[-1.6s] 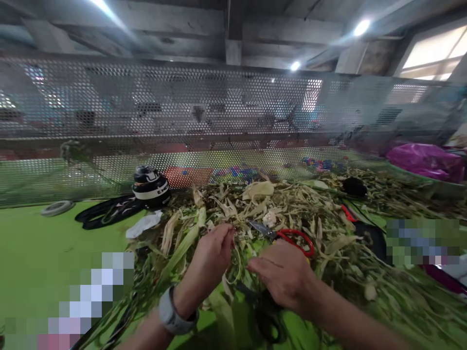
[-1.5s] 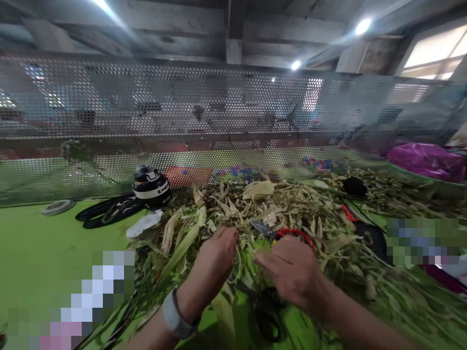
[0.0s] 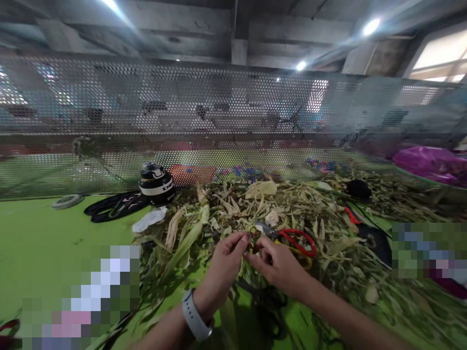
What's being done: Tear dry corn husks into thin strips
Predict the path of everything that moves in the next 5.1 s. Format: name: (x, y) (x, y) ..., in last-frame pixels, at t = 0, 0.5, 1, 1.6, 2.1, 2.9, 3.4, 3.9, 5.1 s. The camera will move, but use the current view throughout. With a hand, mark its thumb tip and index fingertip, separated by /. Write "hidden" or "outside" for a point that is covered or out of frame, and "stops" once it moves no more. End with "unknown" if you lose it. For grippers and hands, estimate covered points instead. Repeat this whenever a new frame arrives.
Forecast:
thin corn husk strip: (251, 245) (251, 246) (253, 247) (252, 248) (264, 252) (274, 272) (278, 280) (283, 284) (272, 274)
left hand: (251, 237)/(254, 243) (252, 239)/(258, 244) (252, 240)/(255, 244) (252, 246)/(252, 239) (264, 258)/(268, 249) (267, 284)/(268, 286) (285, 307)/(288, 310) (283, 284)/(276, 288) (284, 295)/(283, 303)
right hand: (249, 258)/(258, 259) (250, 260)/(257, 266) (255, 255)/(259, 264) (255, 256)/(261, 268) (266, 246)/(270, 253) (278, 266)/(277, 266) (283, 270)/(276, 269) (298, 284)/(292, 289) (266, 263)/(276, 268)

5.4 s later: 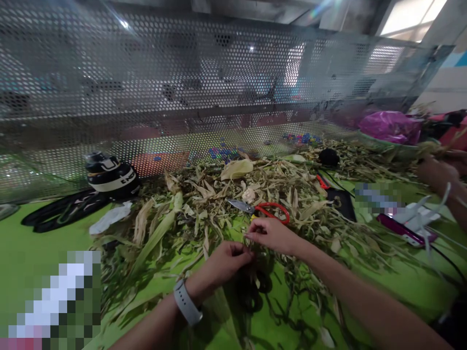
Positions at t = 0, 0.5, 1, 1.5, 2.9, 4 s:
left hand: (258, 255)/(252, 268) (253, 265)/(252, 262) (247, 265)/(251, 263) (245, 261)/(250, 263) (249, 264)/(254, 260) (255, 258)/(250, 261)
right hand: (248, 236)/(250, 237) (261, 265)/(245, 249) (260, 266)/(250, 256) (258, 246)/(250, 245) (250, 246)/(254, 249) (249, 229)/(253, 236)

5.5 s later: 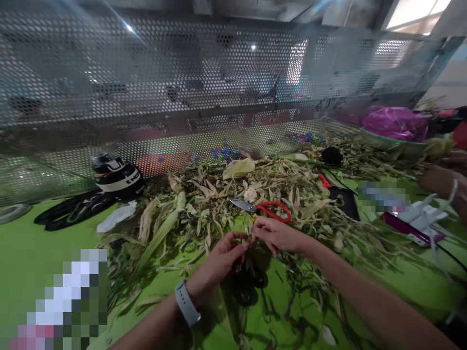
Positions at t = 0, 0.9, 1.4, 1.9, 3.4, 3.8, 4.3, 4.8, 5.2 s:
left hand: (252, 243)/(249, 240) (250, 241)/(246, 246) (250, 242)/(248, 247) (250, 242)/(248, 248) (247, 248)/(250, 253) (243, 249)/(249, 242) (235, 244)/(245, 243) (237, 241)/(245, 242) (236, 240)/(244, 241)
right hand: (249, 231)/(256, 236) (263, 246)/(255, 238) (262, 243)/(255, 246) (259, 252)/(256, 251) (252, 242)/(252, 244) (250, 236)/(251, 240) (250, 244)/(250, 245) (250, 246)/(250, 245) (251, 252)/(249, 256)

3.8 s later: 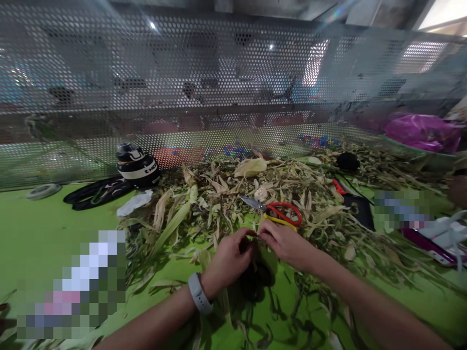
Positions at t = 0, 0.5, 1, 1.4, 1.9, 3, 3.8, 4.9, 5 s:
left hand: (252, 246)/(258, 240) (245, 241)/(254, 240) (247, 238)/(255, 239) (246, 236)/(254, 238) (241, 236)/(250, 239) (265, 247)/(263, 247) (255, 236)/(258, 235) (263, 248)/(259, 240) (263, 248)/(259, 240)
right hand: (260, 235)/(260, 238) (260, 242)/(259, 243) (259, 244)/(259, 243) (260, 250)/(258, 254) (258, 251)/(260, 253) (257, 235)/(258, 239) (263, 231)/(261, 231) (265, 235)/(256, 223) (265, 235)/(256, 221)

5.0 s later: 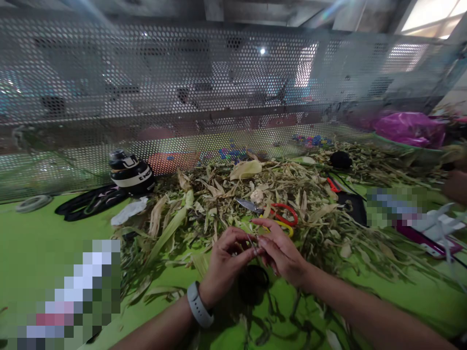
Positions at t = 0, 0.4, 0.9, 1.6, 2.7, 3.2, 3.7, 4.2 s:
left hand: (259, 250)/(256, 242) (259, 247)/(254, 240) (258, 248)/(258, 246) (256, 245)/(256, 245) (248, 246)/(251, 238) (253, 250)/(257, 244) (251, 253)/(259, 252) (247, 245)/(250, 246)
right hand: (261, 237)/(252, 224) (262, 248)/(254, 217) (263, 240)/(253, 216) (255, 243)/(250, 217) (253, 246)/(246, 217) (253, 251)/(247, 218) (256, 252)/(246, 221) (255, 248)/(254, 243)

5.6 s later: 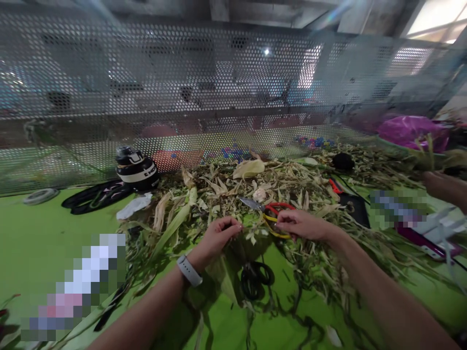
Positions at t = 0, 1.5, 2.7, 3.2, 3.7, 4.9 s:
thin corn husk strip: (255, 230) (258, 234) (244, 217) (231, 207) (221, 216) (216, 203)
red and yellow handled scissors: (268, 211) (268, 211) (269, 212) (267, 213) (273, 210) (265, 222)
left hand: (244, 225)/(241, 232) (249, 228)/(246, 237) (240, 222)/(232, 216) (231, 214)/(227, 208) (232, 214)/(229, 208) (217, 206)/(217, 200)
right hand: (275, 226)/(280, 230) (274, 218)/(281, 225) (280, 208)/(283, 219) (285, 225)/(283, 216) (288, 220)/(283, 212) (263, 234)/(269, 223)

